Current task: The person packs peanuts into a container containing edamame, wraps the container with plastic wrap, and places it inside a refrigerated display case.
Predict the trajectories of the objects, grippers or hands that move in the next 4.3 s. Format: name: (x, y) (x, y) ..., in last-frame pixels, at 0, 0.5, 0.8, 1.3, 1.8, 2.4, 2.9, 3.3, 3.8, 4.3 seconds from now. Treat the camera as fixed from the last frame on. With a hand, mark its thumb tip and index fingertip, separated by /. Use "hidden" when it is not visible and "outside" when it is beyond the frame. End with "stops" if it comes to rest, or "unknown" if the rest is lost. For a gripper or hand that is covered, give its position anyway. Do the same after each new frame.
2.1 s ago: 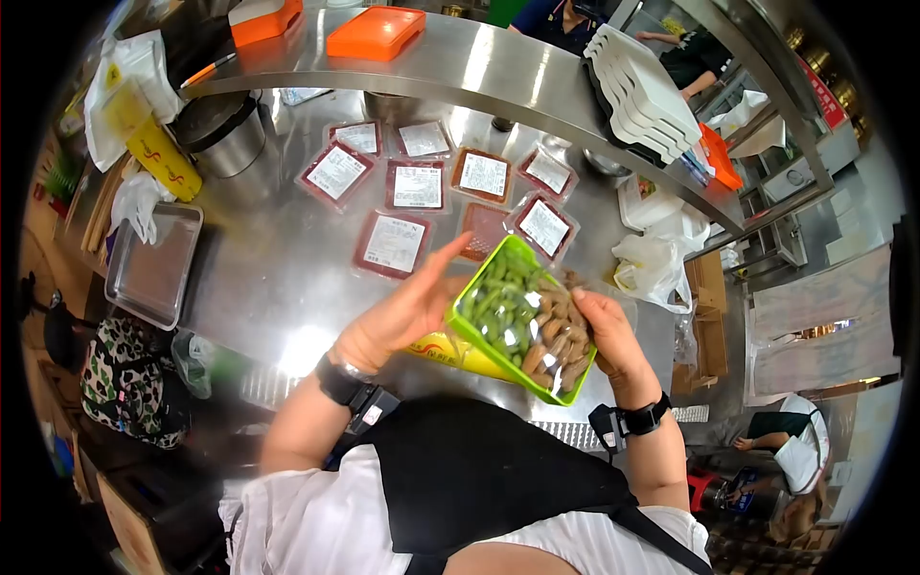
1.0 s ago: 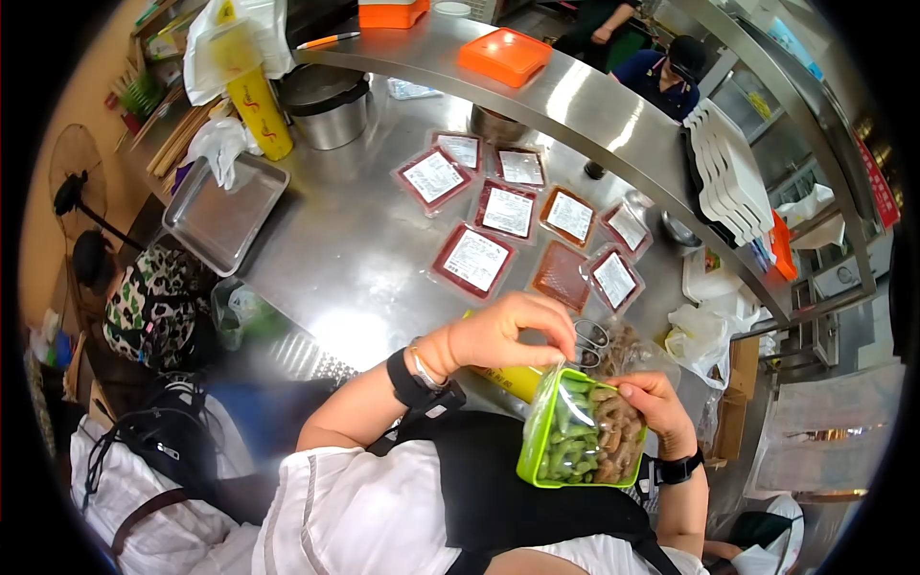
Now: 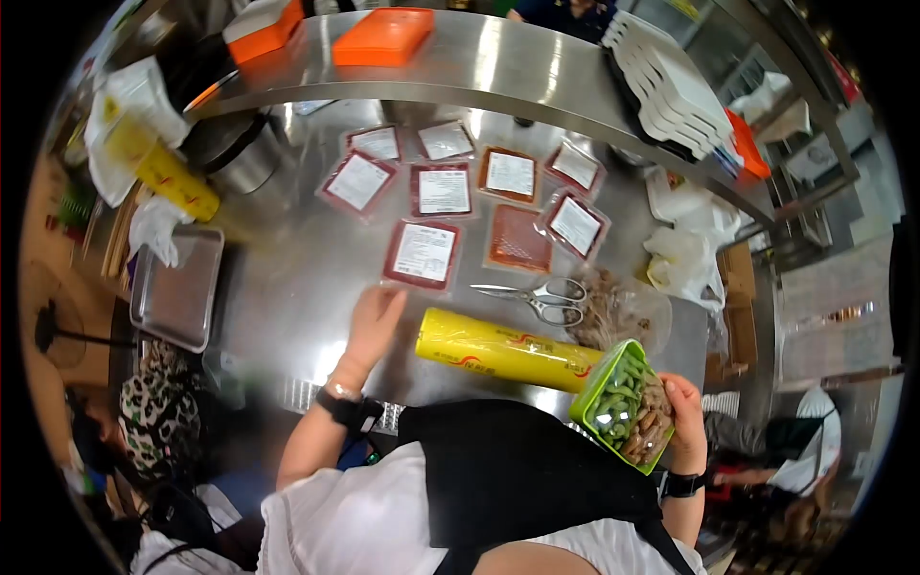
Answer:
green container of edamame and peanuts: (627, 407) (622, 414) (604, 403) (582, 401) (619, 420) (670, 366) stops
yellow roll of plastic wrap: (510, 349) (425, 266) (236, 145) (247, 161) (263, 156) stops
clear plastic bag of peanuts: (618, 312) (618, 312) (618, 312) (618, 312) (618, 312) (650, 334) (638, 326) (641, 325) (643, 337) (673, 364)
left hand: (412, 294)/(410, 295) (349, 244)/(348, 229) (212, 110)/(199, 115) (204, 115)/(203, 92) (539, 339)/(569, 302) (661, 320)/(654, 325) (658, 282)/(655, 297) (645, 341)/(649, 347) (627, 331)/(637, 332) (651, 329)/(657, 335)
right hand: (668, 386)/(653, 382) (656, 411)/(640, 405) (642, 400)/(626, 393) (630, 393)/(618, 387) (664, 428)/(657, 418) (686, 389)/(705, 368) (655, 351)/(661, 347) (623, 343)/(620, 330) (674, 383)/(677, 377) (726, 376)/(732, 363)

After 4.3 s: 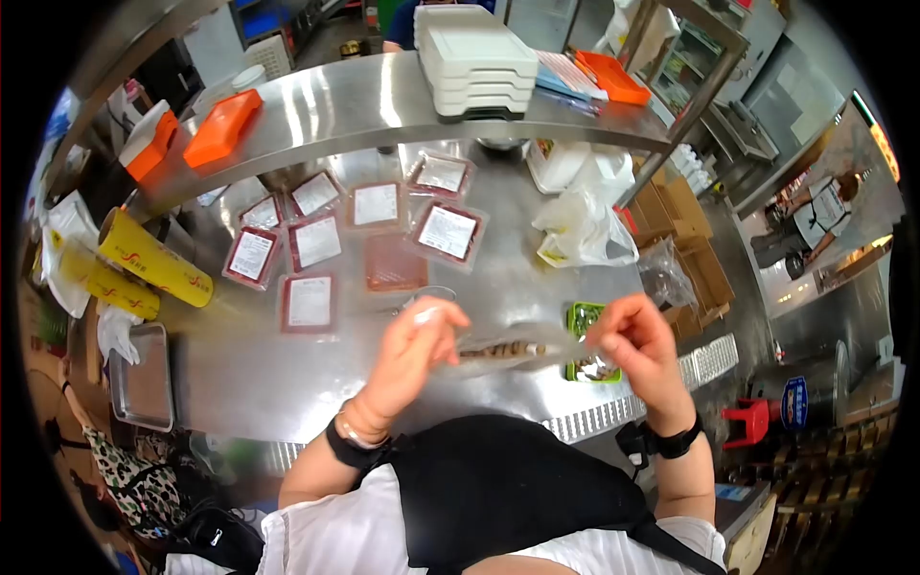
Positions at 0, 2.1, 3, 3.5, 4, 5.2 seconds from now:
clear plastic bag of peanuts: (510, 349) hidden (452, 377) (442, 372) (468, 387) (611, 566)
stainless steel fridge door: (690, 508) (690, 508) (690, 508) (690, 508) (690, 508) (707, 520)

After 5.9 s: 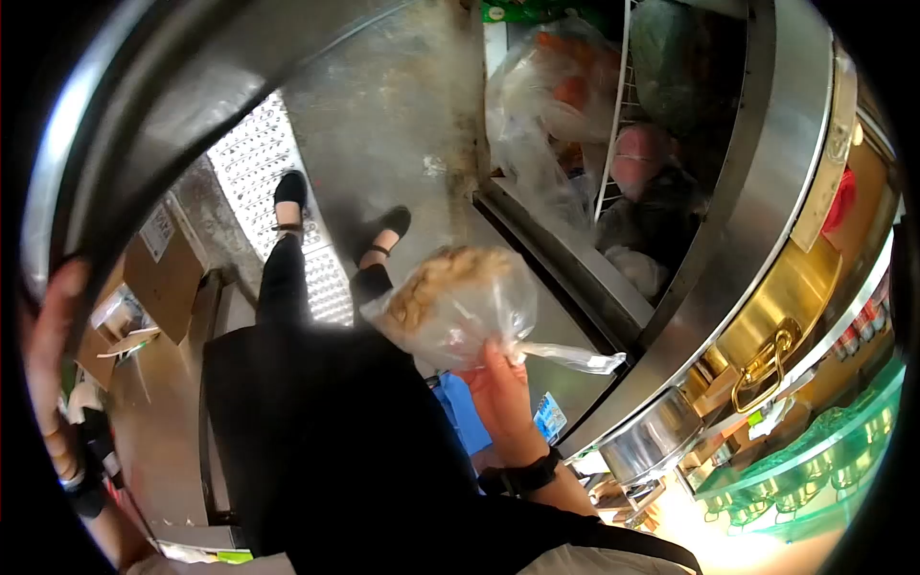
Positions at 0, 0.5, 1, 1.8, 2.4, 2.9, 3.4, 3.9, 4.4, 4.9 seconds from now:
green container of edamame and peanuts: (252, 555) (252, 555) (252, 555) (252, 555) (252, 555) (253, 554) outside hidden hidden hidden
clear plastic bag of peanuts: (457, 303) (686, 153) (662, 136) hidden hidden hidden hidden hidden hidden hidden
stainless steel fridge door: (158, 101) (190, 34) outside (794, 301) (634, 381) (634, 381) (634, 381) hidden hidden hidden
right hand: (495, 345)/(487, 322) (684, 163)/(683, 166) (667, 185)/(657, 174) (529, 469)/(543, 460) (551, 259)/(548, 239) outside outside/(180, 563) unknown

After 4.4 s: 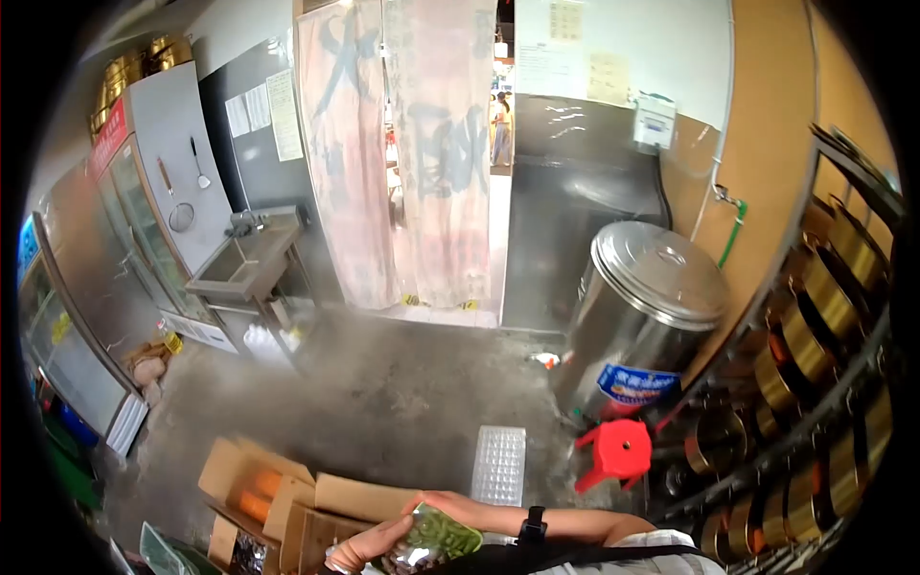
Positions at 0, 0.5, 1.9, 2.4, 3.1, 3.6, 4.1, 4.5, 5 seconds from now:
green container of edamame and peanuts: (428, 540) (417, 294) (399, 179) (449, 166) (478, 155) (484, 142) (501, 135) (506, 132) (517, 130)
pale pink doorway curtain: (443, 151) (443, 151) (495, 156) hidden hidden hidden hidden hidden (474, 165)
left hand: (409, 522)/(424, 526) (408, 291)/(415, 304) (388, 178)/(394, 185) (443, 165)/(449, 171) (475, 155)/(478, 159) (482, 143)/(484, 146) (501, 135)/(503, 139) (507, 132)/(509, 136) (518, 131)/(520, 135)
right hand: (422, 496)/(406, 511) (414, 274)/(405, 292) (524, 133)/(534, 127) (475, 163)/(475, 165) (487, 149)/(485, 151) (489, 141)/(488, 143) (507, 137)/(506, 138) (513, 133)/(512, 135) (522, 132)/(523, 135)

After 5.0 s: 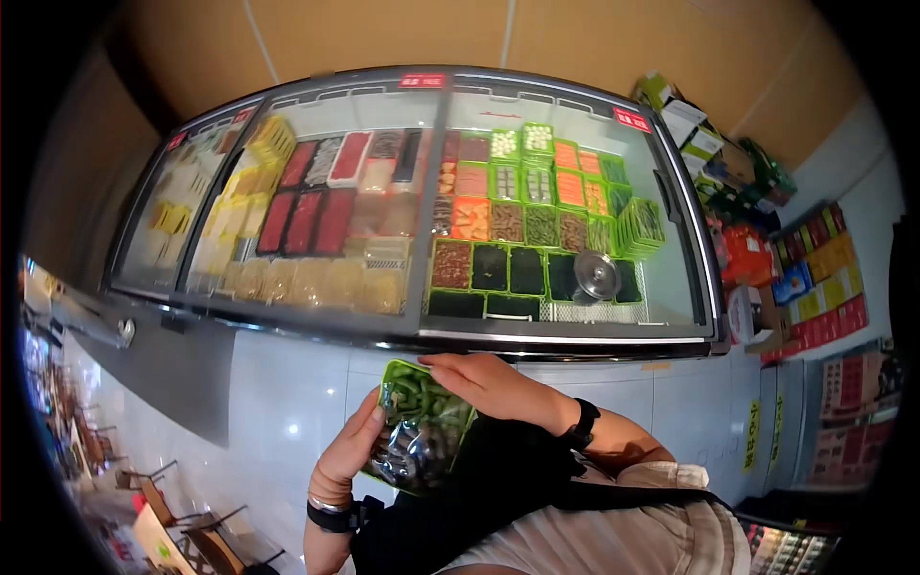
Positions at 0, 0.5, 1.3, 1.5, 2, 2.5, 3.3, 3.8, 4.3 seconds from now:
green container of edamame and peanuts: (418, 427) (497, 302) (582, 274) (571, 278) (560, 340) (546, 305) (631, 261) (661, 282) (607, 218)
sliding glass lid of the display case: (553, 208) (553, 208) (553, 208) (553, 208) (554, 228) (537, 236) (498, 206) stops
left hand: (383, 407)/(396, 383) (481, 267)/(481, 272) (553, 249)/(558, 256) (542, 263)/(541, 269) (527, 350)/(523, 351) (512, 314)/(509, 321) (603, 262)/(598, 261) (609, 239)/(602, 223) (540, 243)/(526, 224)
right hand: (436, 374)/(426, 363) (528, 261)/(509, 262) (646, 244)/(631, 247) (677, 227)/(676, 220) (668, 202)/(673, 194) (655, 201)/(657, 205) (645, 252)/(624, 248) (681, 269)/(668, 269) (619, 235)/(620, 237)

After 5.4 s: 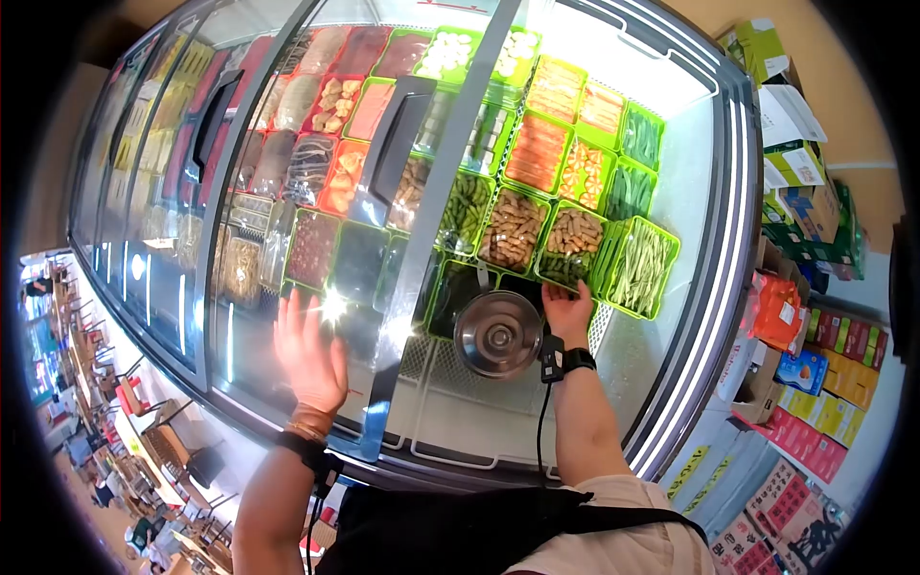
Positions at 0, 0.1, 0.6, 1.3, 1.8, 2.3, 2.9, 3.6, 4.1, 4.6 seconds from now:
sliding glass lid of the display case: (338, 208) (338, 208) (338, 208) (338, 208) (338, 208) (346, 194) (507, 302) (552, 458) (639, 499) (762, 508)
left hand: (333, 340)/(310, 298) (332, 339)/(312, 297) (334, 337)/(311, 298) (332, 338)/(312, 297) (332, 341)/(311, 300) (333, 385)/(339, 334) (525, 435)/(545, 396) (621, 461)/(642, 433) (634, 442)/(644, 413) (735, 466)/(748, 455)
right hand: (578, 279)/(570, 274) (588, 282)/(578, 278) (568, 286)/(566, 284) (530, 270)/(533, 291) (546, 297)/(549, 307) (653, 493)/(647, 484) (659, 497)/(647, 481) (649, 503)/(641, 482) (663, 487)/(650, 485) (676, 517)/(668, 513)

